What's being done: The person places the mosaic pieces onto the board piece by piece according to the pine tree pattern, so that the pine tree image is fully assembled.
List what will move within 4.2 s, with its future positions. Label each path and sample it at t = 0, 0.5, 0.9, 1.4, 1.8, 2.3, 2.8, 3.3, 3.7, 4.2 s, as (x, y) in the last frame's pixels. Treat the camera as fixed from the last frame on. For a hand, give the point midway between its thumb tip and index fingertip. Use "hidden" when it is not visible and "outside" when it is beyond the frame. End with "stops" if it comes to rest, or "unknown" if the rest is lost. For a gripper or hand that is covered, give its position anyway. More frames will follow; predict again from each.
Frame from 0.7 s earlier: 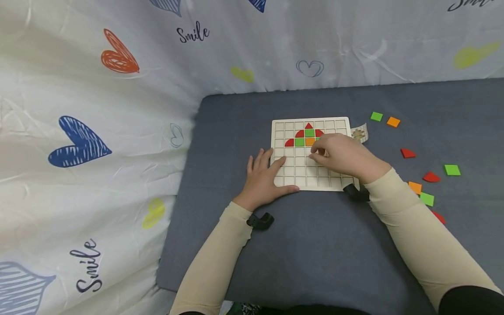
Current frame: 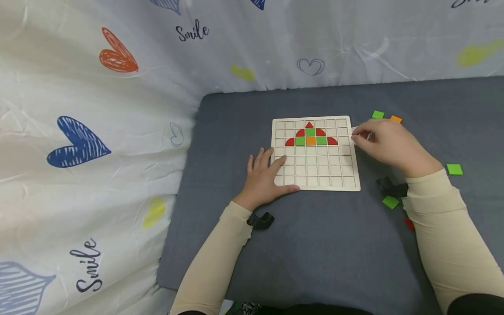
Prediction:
orange square tile: (396, 119) (395, 122) (394, 125) (392, 128) stops
green square tile: (378, 115) (378, 115) (378, 115) (378, 115) (378, 115) (377, 117) (373, 134) (373, 145) (366, 157) (335, 154)
right hand: (352, 138) (378, 126) (386, 123) (390, 129) (387, 126) (380, 124) (375, 140) (375, 149) (366, 161) (335, 157)

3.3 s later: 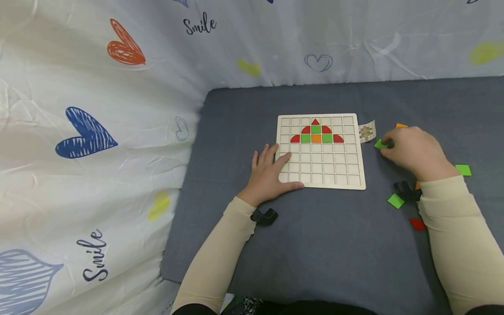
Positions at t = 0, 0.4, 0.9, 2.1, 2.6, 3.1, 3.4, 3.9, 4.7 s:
green square tile: (380, 144) (373, 156) (342, 152) (316, 148) stops
right hand: (382, 148) (372, 160) (341, 155) (314, 151) (317, 152) (329, 160) (340, 167) (362, 181) (401, 187)

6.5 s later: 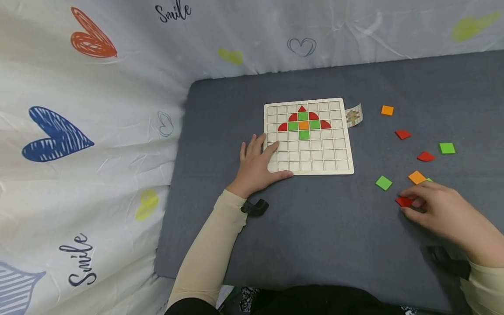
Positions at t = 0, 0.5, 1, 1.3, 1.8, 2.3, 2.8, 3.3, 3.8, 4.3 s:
red quarter-circle tile: (404, 202) (398, 198) (377, 173) (362, 163) (337, 147) (322, 135) (317, 133) stops
right hand: (401, 207) (395, 202) (376, 178) (360, 167) (334, 151) (321, 139) (314, 137) (315, 136) (315, 137) (323, 143)

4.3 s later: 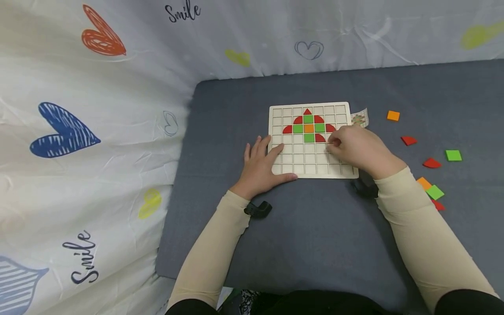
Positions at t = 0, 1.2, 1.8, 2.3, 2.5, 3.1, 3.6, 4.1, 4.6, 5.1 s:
red quarter-circle tile: (409, 140) (409, 138) (408, 139) (396, 141) (387, 142) (352, 141) (316, 136) (298, 137) stops
right hand: (328, 146) (405, 137) (409, 139) (395, 142) (387, 145) (350, 144) (316, 139) (298, 141) stops

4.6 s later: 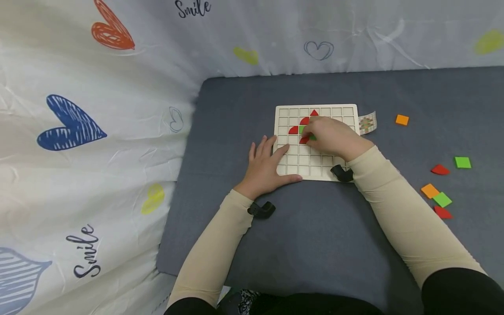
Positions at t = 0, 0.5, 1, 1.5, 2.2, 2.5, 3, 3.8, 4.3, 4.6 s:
orange square tile: (402, 120) (402, 120) (402, 120) (402, 120) (402, 120) (402, 120) (402, 120) (401, 125) (395, 128) (389, 136)
right hand: (303, 142) (305, 141) (311, 143) (323, 149) (351, 158) (370, 157) (390, 138) (398, 128) (393, 131) (387, 138)

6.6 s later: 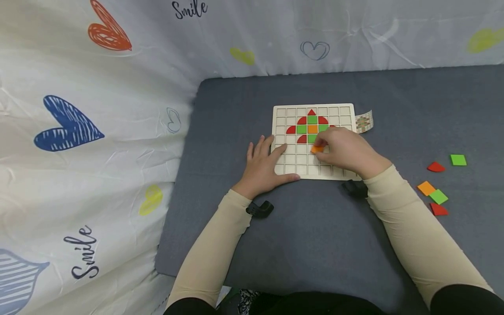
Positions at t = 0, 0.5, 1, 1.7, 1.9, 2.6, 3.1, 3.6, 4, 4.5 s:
right hand: (316, 152) (313, 152) (312, 152) (311, 150) (311, 151) (312, 150) (316, 153) (327, 153) (345, 156) (375, 156)

